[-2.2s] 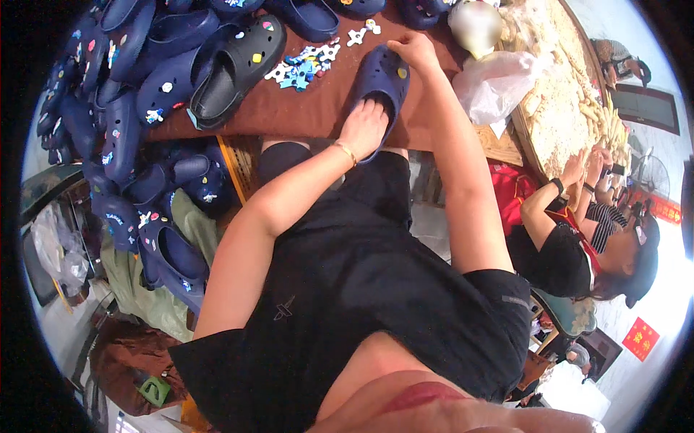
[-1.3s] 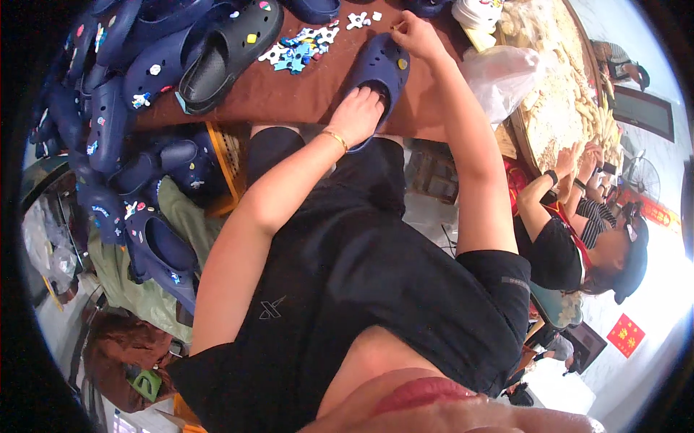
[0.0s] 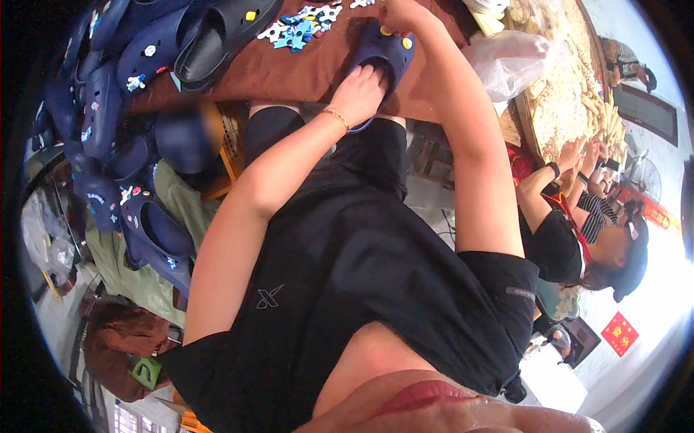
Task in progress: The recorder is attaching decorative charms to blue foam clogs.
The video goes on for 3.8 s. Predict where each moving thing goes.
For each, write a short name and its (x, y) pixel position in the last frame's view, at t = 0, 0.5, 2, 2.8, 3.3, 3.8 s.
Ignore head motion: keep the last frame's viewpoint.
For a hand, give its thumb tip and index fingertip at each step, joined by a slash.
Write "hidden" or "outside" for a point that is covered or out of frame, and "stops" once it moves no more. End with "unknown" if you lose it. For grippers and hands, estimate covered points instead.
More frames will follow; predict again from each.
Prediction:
right hand: (393, 35)/(397, 34) (396, 27)/(396, 20) (388, 31)/(390, 23) outside (408, 32)/(410, 26) (405, 30)/(409, 28)

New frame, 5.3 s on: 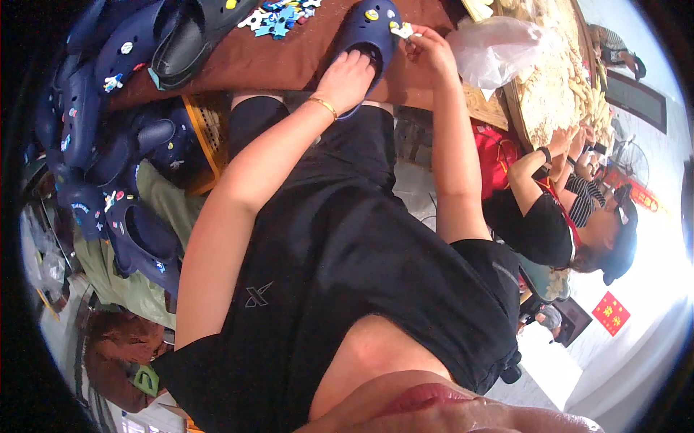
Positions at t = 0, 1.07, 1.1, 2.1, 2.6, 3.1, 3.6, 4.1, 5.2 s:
black foam clog: (198, 38) (198, 38) (198, 38) (198, 38) (198, 38) (198, 38) (198, 38) (198, 38) (210, 15)
white figure charm: (404, 31) (379, 51) (380, 48) (415, 56) (385, 54) (386, 55) (382, 51) (377, 47) (442, 41)
left hand: (364, 77)/(364, 72) (359, 80)/(357, 76) (361, 79)/(359, 75) (362, 77)/(362, 71) (362, 77)/(359, 73) (361, 76)/(358, 74) (360, 78)/(358, 75) (360, 78)/(357, 75) (216, 30)/(217, 19)
right hand: (408, 36)/(404, 30) (382, 53)/(388, 52) (384, 49)/(391, 48) (414, 59)/(418, 51) (394, 54)/(391, 51) (389, 64)/(389, 53) (385, 57)/(387, 51) (378, 56)/(386, 60) (400, 66)/(410, 53)

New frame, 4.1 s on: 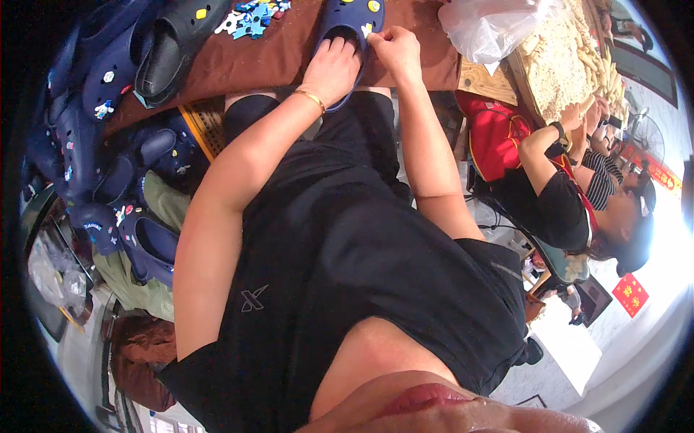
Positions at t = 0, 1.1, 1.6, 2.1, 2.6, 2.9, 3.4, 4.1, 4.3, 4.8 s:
navy blue foam clog: (348, 32) (369, 32) (403, 17) (411, 15) stops
black foam clog: (179, 45) (179, 31) (182, 30) (175, 42) (191, 45) (226, 33) (197, 52) (218, 53) (232, 38) (255, 31)
white figure charm: (367, 30) (437, 18) stops
bunch of blue and white charms: (252, 18) (252, 18) (252, 18) (256, 11) outside outside outside stops
left hand: (353, 64)/(350, 61) (196, 38)/(194, 27) (201, 31)/(189, 36) (188, 51)/(183, 58) (202, 59)/(200, 59) (240, 50)/(228, 61) (211, 69)/(202, 80) (217, 75)/(213, 81) (231, 65)/(221, 75) (262, 42)/(267, 31)
right hand: (370, 39)/(379, 43) (395, 47)/(405, 33) (416, 37)/(431, 31) (233, 35)/outside (265, 12)/outside outside outside (267, 2)/outside outside outside

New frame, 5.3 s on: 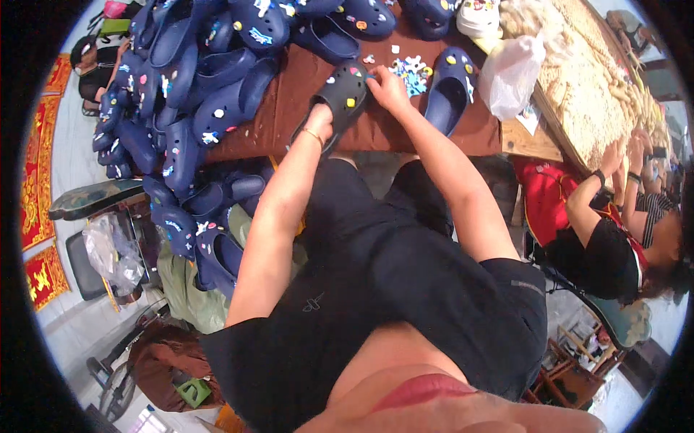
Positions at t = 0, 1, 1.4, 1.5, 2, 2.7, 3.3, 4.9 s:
round blue charm: (369, 78) hidden hidden hidden (358, 89) (367, 79) (366, 81) hidden
left hand: (351, 84)/(361, 83) (363, 87)/(367, 86) (350, 80)/(362, 82) (352, 78)/(364, 81) (345, 91)/(351, 91) (363, 80)/(367, 80) (361, 83)/(366, 82) (360, 94)/(365, 83)
right hand: (373, 78)/(375, 73) (349, 91)/(364, 84) (353, 80)/(368, 85) (353, 88)/(364, 87) (361, 92)/(374, 92) (363, 81)/(372, 74) (373, 82)/(378, 81) (349, 85)/(349, 82)

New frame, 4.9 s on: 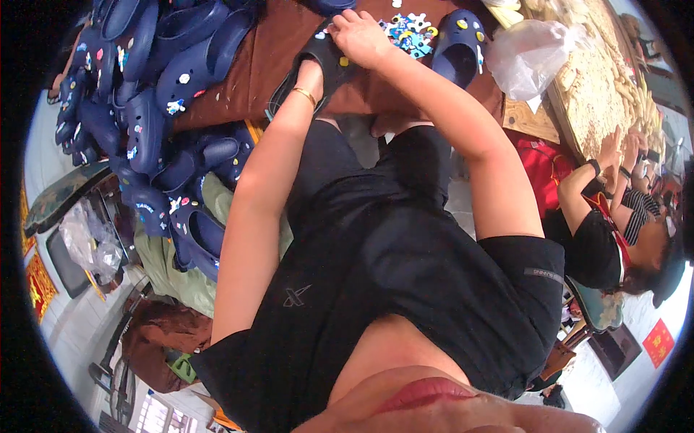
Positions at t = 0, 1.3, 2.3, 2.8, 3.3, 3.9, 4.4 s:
small pink and white charm: hidden hidden hidden hidden hidden (331, 23) outside
left hand: (353, 49)/(359, 36) (324, 39)/(342, 39) (347, 55)/(353, 50) (337, 47)/(342, 44) (351, 55)/(351, 50) (354, 57)/(363, 45) (368, 46)/(366, 41)
right hand: (341, 38)/(340, 34) (319, 29)/(320, 32) (331, 31)/(349, 25) (335, 33)/(336, 33) (331, 31)/(333, 26) (335, 21)/(336, 17) outside/(362, 1)

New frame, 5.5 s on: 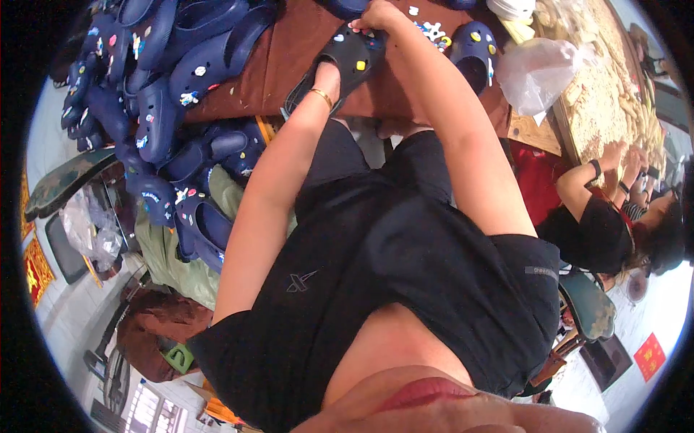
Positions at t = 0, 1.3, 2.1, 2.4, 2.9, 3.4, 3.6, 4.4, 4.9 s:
black foam clog: (344, 64) (347, 57) (347, 60) (347, 62) (342, 58) (349, 61) (350, 61) (354, 61) (329, 69)
left hand: (368, 53)/(373, 44) (373, 49)/(380, 39) (375, 53)/(378, 43) (377, 61)/(377, 44) (380, 47)/(385, 38) (373, 54)/(382, 44) (370, 52)/(376, 46) (370, 62)/(374, 47) (345, 47)/(358, 41)
right hand: (354, 28)/(364, 31) (360, 21)/(366, 16) (375, 21)/(381, 20) (366, 32)/(370, 31) (371, 19)/(375, 20) (364, 25)/(371, 21) (365, 23)/(366, 17) (374, 39)/(370, 35) (349, 43)/(349, 40)

